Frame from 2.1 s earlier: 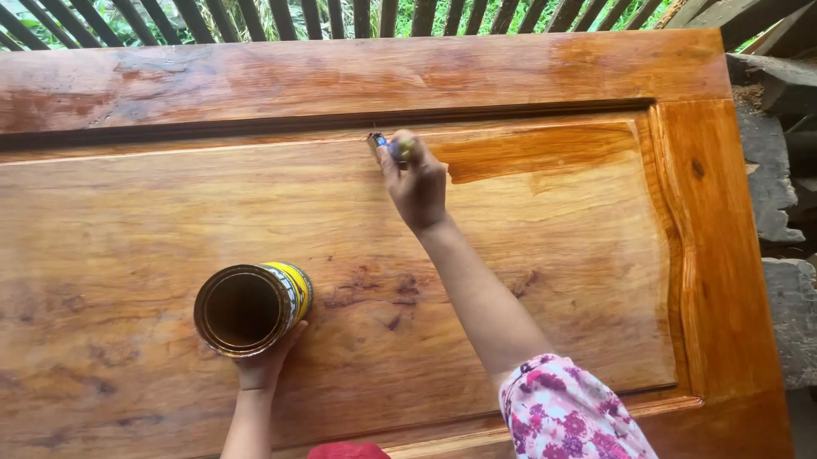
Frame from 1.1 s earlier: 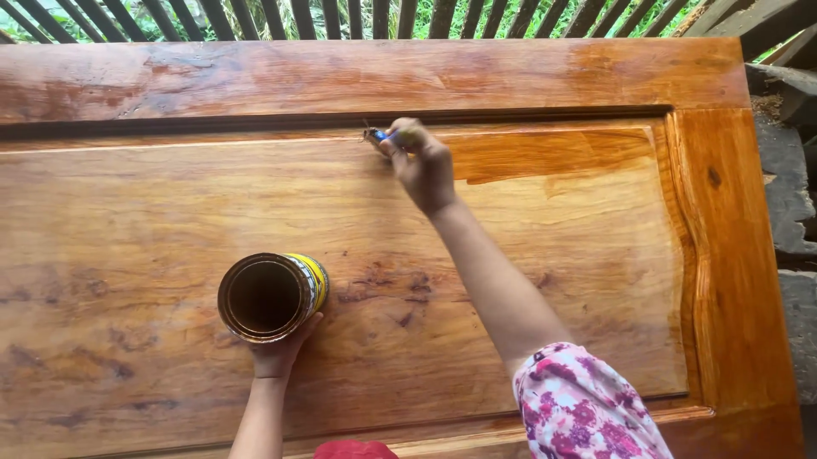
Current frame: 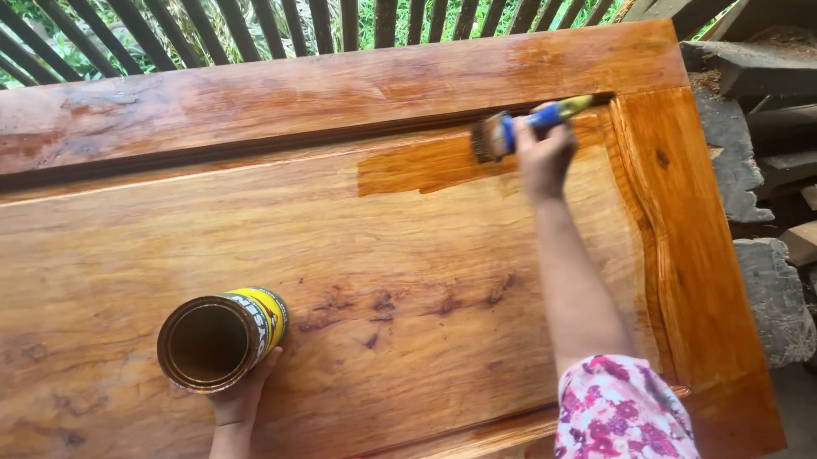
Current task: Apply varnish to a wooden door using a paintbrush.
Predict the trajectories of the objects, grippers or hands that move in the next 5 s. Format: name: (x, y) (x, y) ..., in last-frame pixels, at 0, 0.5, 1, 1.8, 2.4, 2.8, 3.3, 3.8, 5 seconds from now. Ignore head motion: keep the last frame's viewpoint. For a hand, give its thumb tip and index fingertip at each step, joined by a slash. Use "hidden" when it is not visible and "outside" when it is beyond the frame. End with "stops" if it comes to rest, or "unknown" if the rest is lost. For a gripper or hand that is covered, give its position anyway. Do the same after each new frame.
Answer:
paintbrush with blue and yellow handle: (523, 128) (655, 74) (662, 85) (377, 192) (600, 176) (381, 242) (635, 184) (612, 144) (497, 163)
right hand: (522, 117)/(534, 113) (657, 61)/(676, 49) (667, 74)/(688, 60) (377, 188)/(388, 183) (603, 170)/(600, 175) (378, 241)/(385, 239) (630, 180)/(640, 183) (606, 137)/(621, 136) (494, 160)/(501, 158)

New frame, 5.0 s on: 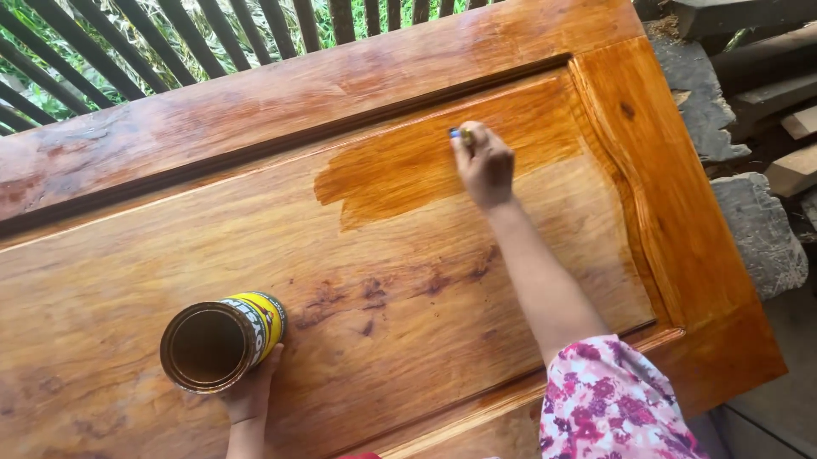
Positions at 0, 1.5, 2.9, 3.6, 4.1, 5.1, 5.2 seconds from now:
open varnish can with yellow label: (221, 342) (233, 351) (227, 356) (235, 347) (236, 346) (292, 338) (311, 336)
paintbrush with blue and yellow handle: (461, 135) (316, 122) (519, 127) (311, 210) (608, 137) (590, 179) (538, 205)
left hand: (282, 349)/(230, 330) (284, 358)/(215, 344) (283, 364)/(215, 342) (288, 356)/(228, 336) (290, 355)/(227, 336) (322, 350)/(263, 324) (338, 354)/(263, 337)
right hand: (457, 133)/(465, 130) (307, 112)/(315, 103) (522, 119)/(528, 120) (312, 204)/(318, 199) (606, 133)/(616, 128) (589, 169)/(603, 169) (546, 193)/(560, 191)

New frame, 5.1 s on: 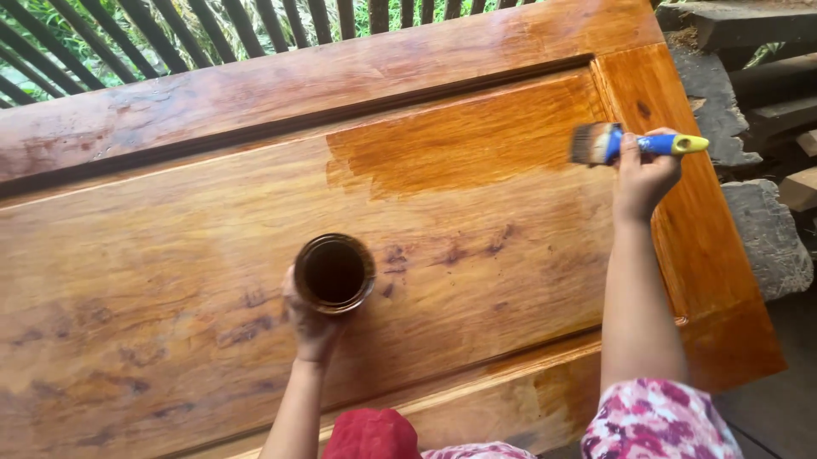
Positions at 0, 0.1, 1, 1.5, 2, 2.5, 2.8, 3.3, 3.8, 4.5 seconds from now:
open varnish can with yellow label: (333, 273) (354, 269) (398, 307) (404, 307) (411, 298) (393, 289) (362, 293) (264, 321) (269, 310) (264, 322)
paintbrush with blue and yellow handle: (631, 144) (583, 160) (415, 311) (413, 326) (431, 317) (555, 247) (508, 226) (646, 153) (478, 198) (652, 125)
left hand: (359, 287)/(308, 256) (376, 291)/(314, 262) (412, 329)/(360, 291) (412, 328)/(367, 292) (414, 324)/(369, 288) (412, 314)/(349, 288) (390, 318)/(324, 291) (312, 332)/(241, 309) (318, 321)/(260, 300) (314, 328)/(261, 306)
right hand: (631, 134)/(645, 135) (592, 148)/(606, 147) (408, 320)/(415, 309) (414, 330)/(418, 313) (429, 329)/(431, 310) (554, 241)/(556, 237) (523, 216)/(530, 213) (649, 147)/(657, 146) (478, 193)/(480, 193) (653, 118)/(662, 117)

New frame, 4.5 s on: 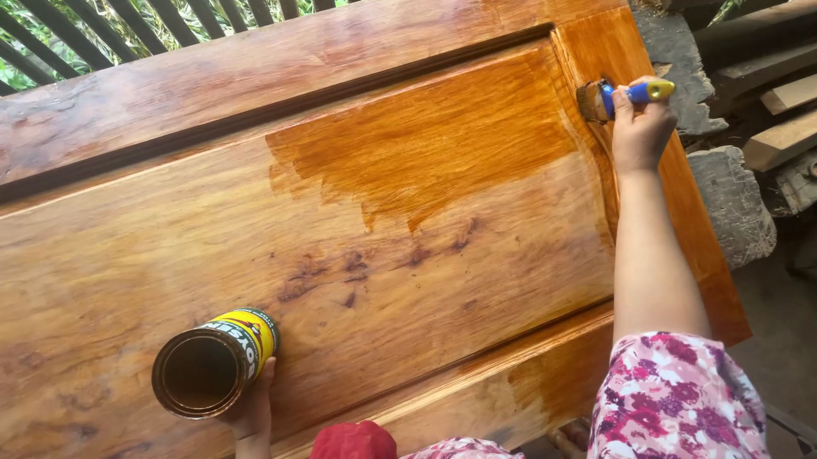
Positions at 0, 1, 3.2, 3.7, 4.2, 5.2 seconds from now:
open varnish can with yellow label: (214, 362) (220, 359) hidden hidden hidden (237, 316)
paintbrush with blue and yellow handle: (620, 97) (605, 139) (662, 110) (682, 187) (717, 209) (618, 132)
left hand: (272, 359)/(211, 344) (280, 358)/(230, 344) unknown
right hand: (621, 89)/(631, 88) (603, 129)/(615, 128) (672, 94)/(676, 95) (694, 177)/(699, 176) (720, 199)/(724, 199) (628, 119)/(639, 120)

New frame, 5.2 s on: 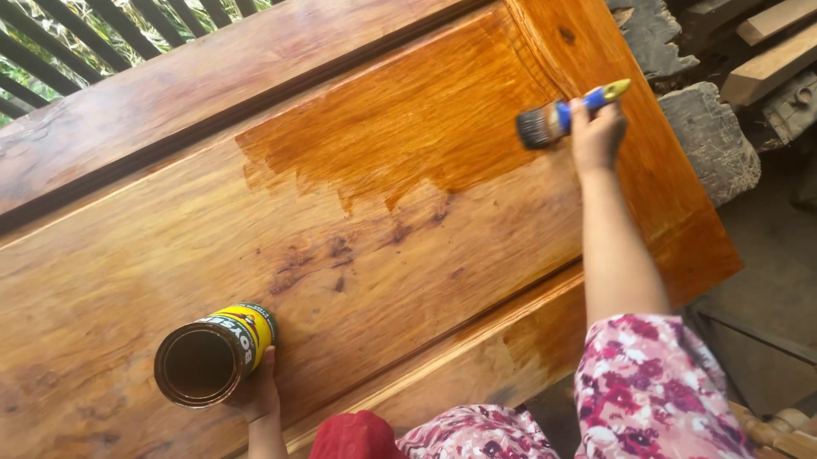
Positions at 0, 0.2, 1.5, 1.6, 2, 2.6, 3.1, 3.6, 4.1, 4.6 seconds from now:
open varnish can with yellow label: (214, 354) (211, 361) (221, 365) (221, 363) (227, 357) (245, 342) (260, 336) (258, 335) (259, 337) (263, 339)
paintbrush with blue and yellow handle: (569, 112) (598, 97) (317, 218) (343, 192) (553, 91) (436, 184) (542, 126) (482, 172) (435, 211) (576, 166)
left hand: (271, 345)/(212, 344) (269, 351)/(213, 347) (274, 361)/(213, 356) (275, 361)/(209, 356) (279, 360)/(213, 351) (293, 351)/(235, 333) (306, 346)/(255, 327) (307, 342)/(253, 326) (306, 348)/(256, 327) (309, 351)/(264, 331)
right hand: (577, 98)/(588, 97) (590, 91)/(601, 91) (320, 212)/(325, 208) (347, 183)/(352, 181) (535, 89)/(545, 87) (443, 174)/(446, 178) (546, 119)/(554, 118) (475, 168)/(478, 172) (430, 208)/(433, 210) (566, 166)/(567, 165)

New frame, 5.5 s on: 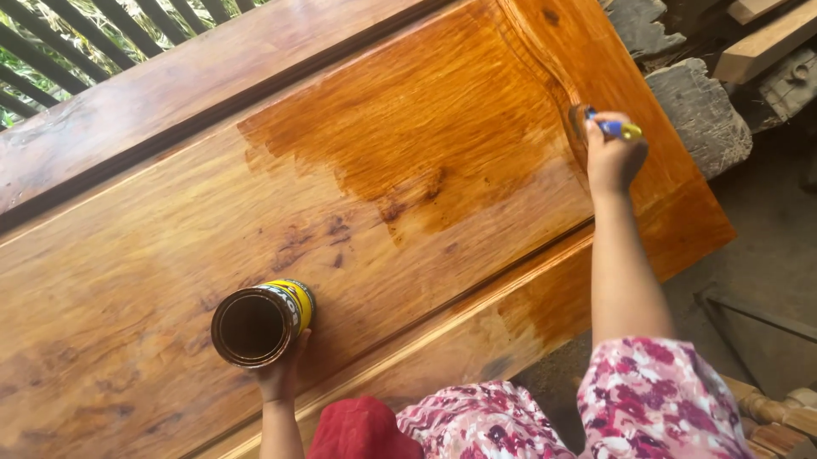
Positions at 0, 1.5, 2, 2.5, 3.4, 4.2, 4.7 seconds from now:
open varnish can with yellow label: (260, 323) (266, 320) (270, 324) (263, 325) (269, 319) (276, 314) (281, 309)
paintbrush with blue and yellow handle: (603, 125) (569, 159) (599, 140) (611, 171) (566, 169) (540, 161) (618, 191)
left hand: (306, 333)/(260, 315) (311, 329)/(259, 308) (314, 332)/(262, 310) (311, 332)/(264, 309) (314, 329)/(271, 308) (320, 329)/(279, 306) (322, 329)/(276, 303)
right hand: (580, 125)/(585, 125) (553, 157)/(553, 160) (581, 143)/(587, 139) (592, 179)/(597, 177) (560, 165)/(566, 165) (540, 154)/(547, 155) (604, 193)/(609, 188)

